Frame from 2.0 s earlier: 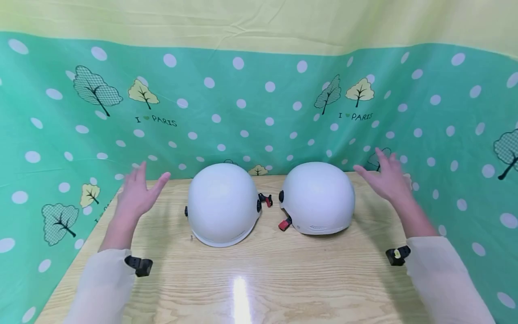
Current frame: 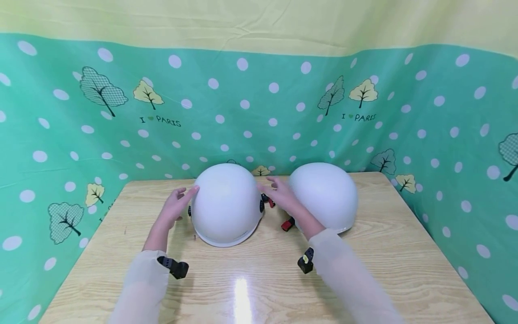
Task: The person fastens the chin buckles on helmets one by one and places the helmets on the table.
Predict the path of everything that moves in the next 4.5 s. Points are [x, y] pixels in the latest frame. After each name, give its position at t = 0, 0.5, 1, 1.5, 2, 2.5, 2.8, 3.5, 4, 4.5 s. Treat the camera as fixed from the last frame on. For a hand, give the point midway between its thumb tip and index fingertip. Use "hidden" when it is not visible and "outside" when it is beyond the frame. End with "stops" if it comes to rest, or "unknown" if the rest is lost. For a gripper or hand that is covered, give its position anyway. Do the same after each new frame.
white helmet: [226, 204] [226, 204] [226, 204] [225, 205] [225, 204] [225, 200] [225, 197] [222, 191] [221, 188] [220, 186]
left hand: [184, 187] [187, 189] [190, 188] [191, 188] [189, 189] [188, 186] [188, 185] [187, 181] [186, 178] [180, 177]
right hand: [259, 181] [254, 188] [252, 192] [250, 192] [249, 191] [252, 185] [251, 182] [250, 179] stops

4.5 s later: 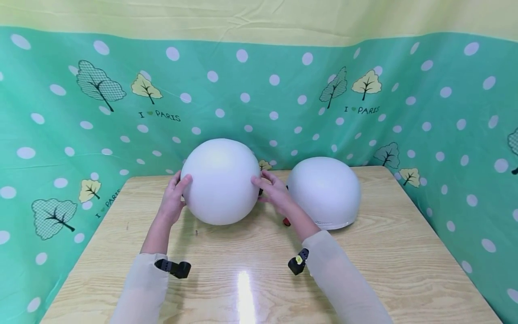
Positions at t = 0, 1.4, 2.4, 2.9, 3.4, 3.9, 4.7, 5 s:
white helmet: [220, 182] [221, 188] [224, 206] [223, 210] [223, 212] [221, 216] stops
left hand: [180, 173] [179, 181] [175, 185] [173, 191] [176, 193] [172, 198] [183, 184] [199, 187]
right hand: [254, 174] [254, 185] [262, 194] [262, 202] [262, 211] [263, 214] [262, 193] [244, 197]

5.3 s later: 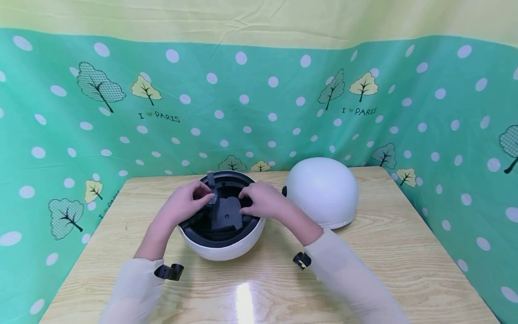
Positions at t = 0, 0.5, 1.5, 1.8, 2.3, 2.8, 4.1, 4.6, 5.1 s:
left hand: [207, 196] [208, 205] [187, 182] [177, 181] [176, 168] [181, 169] [226, 191] [222, 189] [240, 193]
right hand: [236, 206] [240, 205] [260, 190] [261, 191] [253, 194] [250, 190] [243, 194] [241, 201] [238, 203]

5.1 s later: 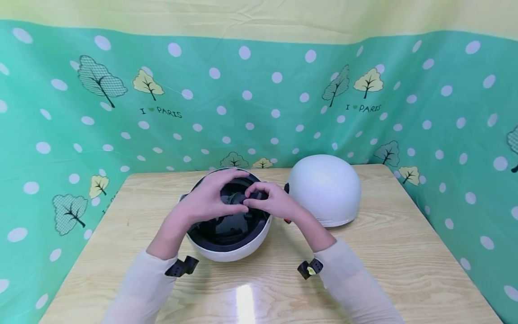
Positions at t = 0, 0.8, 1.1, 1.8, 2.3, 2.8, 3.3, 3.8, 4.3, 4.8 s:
left hand: [244, 191] [231, 193] [228, 194] [229, 193] [226, 193] [228, 199] [228, 199] [228, 203] [230, 202] [229, 198]
right hand: [241, 201] [247, 192] [242, 192] [245, 191] [246, 198] [247, 197] [247, 197] [247, 197] [245, 197] [243, 196]

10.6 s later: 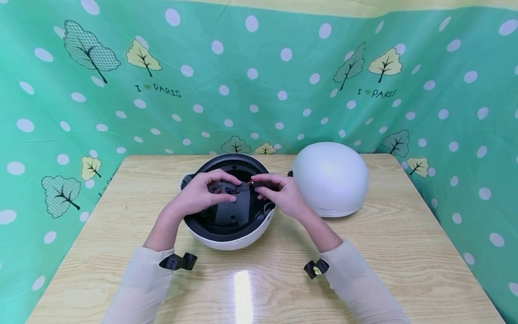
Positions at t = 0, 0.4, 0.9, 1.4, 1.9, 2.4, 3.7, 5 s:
left hand: [234, 192] [232, 187] [235, 188] [235, 190] [236, 191] [238, 189] [224, 183] [195, 173]
right hand: [251, 184] [250, 186] [249, 185] [247, 187] [246, 188] [247, 185] [245, 182] [268, 173]

